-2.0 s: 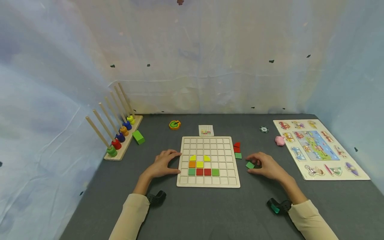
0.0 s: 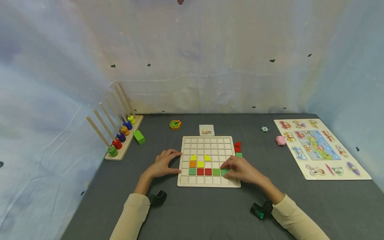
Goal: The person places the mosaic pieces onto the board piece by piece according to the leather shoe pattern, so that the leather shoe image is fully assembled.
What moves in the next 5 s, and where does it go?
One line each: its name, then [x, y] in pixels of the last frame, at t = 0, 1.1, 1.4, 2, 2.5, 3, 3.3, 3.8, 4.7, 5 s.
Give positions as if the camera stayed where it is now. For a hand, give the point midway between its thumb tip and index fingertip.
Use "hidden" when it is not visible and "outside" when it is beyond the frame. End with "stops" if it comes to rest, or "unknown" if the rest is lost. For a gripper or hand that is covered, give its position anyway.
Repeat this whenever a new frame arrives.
green square tile: [239, 155] [238, 155] [239, 156] [223, 155] [208, 164] stops
right hand: [221, 172] [235, 154] [236, 158] [220, 156] [205, 166] [206, 167] [210, 163] [233, 149] [237, 154] [238, 154]

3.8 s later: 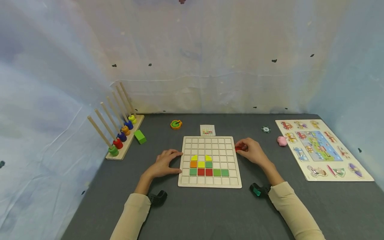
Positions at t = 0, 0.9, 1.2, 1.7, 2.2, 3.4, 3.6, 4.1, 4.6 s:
red square tile: [238, 149] [240, 153] [241, 154] [221, 163] [217, 165] stops
red triangle tile: [239, 145] [239, 145] [239, 145] [239, 145] [239, 145] [238, 145] [240, 145] [238, 146] [225, 163]
right hand: [234, 149] [238, 154] [239, 155] [218, 164] [216, 167] [236, 144] [236, 145] [233, 147] [220, 161]

